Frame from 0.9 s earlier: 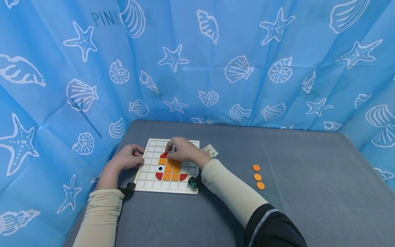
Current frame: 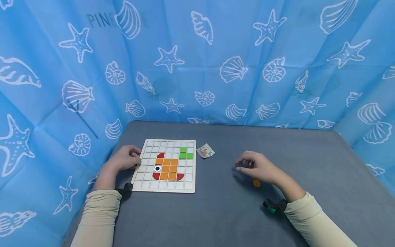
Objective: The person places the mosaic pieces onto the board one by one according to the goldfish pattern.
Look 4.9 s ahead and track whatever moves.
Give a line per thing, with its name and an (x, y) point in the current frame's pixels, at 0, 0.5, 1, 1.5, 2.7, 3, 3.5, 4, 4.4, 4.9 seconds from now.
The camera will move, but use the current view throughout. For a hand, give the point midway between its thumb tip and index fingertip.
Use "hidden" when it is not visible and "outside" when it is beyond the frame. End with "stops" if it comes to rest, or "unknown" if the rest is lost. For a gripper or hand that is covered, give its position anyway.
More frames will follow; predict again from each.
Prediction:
orange round mosaic piece: (257, 183) (257, 183) (256, 183) (257, 183) (227, 172) (198, 170) (159, 171) (150, 172) stops
right hand: (239, 167) (253, 180) (258, 182) (259, 185) (229, 174) (199, 172) (161, 173) (151, 174) stops

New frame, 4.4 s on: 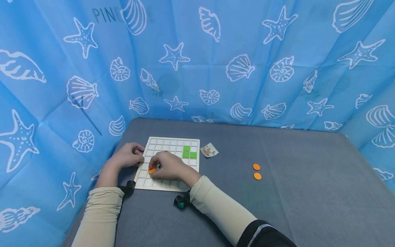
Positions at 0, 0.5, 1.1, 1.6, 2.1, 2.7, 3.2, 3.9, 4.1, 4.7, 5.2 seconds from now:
orange round mosaic piece: (257, 176) (257, 176) (257, 176) (257, 176) (257, 176) (257, 176) (257, 176) (257, 175) (257, 176) (258, 176) (250, 173)
right hand: (154, 173) (154, 174) (153, 176) (154, 173) (155, 173) (193, 159) (245, 167) (260, 177) (260, 177) (260, 177) (252, 175)

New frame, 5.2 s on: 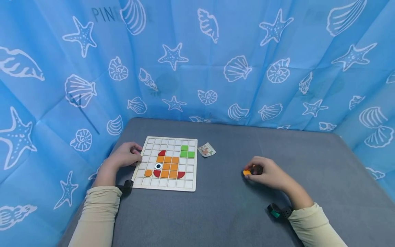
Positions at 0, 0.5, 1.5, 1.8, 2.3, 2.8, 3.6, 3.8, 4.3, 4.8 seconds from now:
orange round mosaic piece: (247, 172) (215, 165) (151, 167) (146, 166) (144, 166) stops
right hand: (249, 174) (216, 166) (152, 168) (147, 168) (148, 167) (146, 166) (169, 163) (184, 167) (237, 165) (262, 159)

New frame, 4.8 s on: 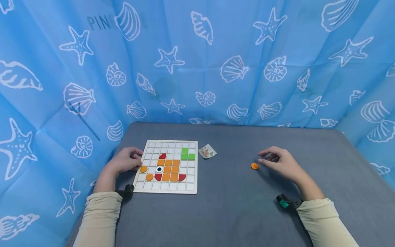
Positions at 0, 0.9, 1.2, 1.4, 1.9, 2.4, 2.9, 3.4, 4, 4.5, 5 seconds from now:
orange round mosaic piece: (255, 166) (255, 165) (255, 166) (255, 166) (255, 166) (255, 165) (252, 163) (228, 158) (185, 157) (156, 154) (147, 154)
right hand: (263, 158) (259, 166) (259, 166) (259, 167) (260, 167) (259, 166) (256, 164) (232, 159) (187, 158) (158, 157) (149, 155)

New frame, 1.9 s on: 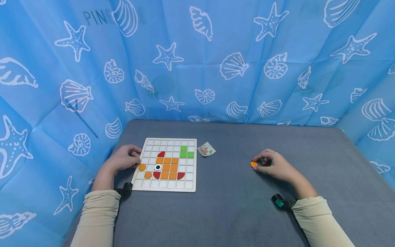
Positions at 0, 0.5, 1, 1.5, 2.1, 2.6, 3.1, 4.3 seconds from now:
orange round mosaic piece: (254, 164) (254, 163) (251, 161) (227, 156) (183, 155) (154, 152) (145, 152) (146, 154)
right hand: (259, 166) (259, 164) (255, 162) (231, 157) (186, 156) (157, 154) (148, 153) (149, 155)

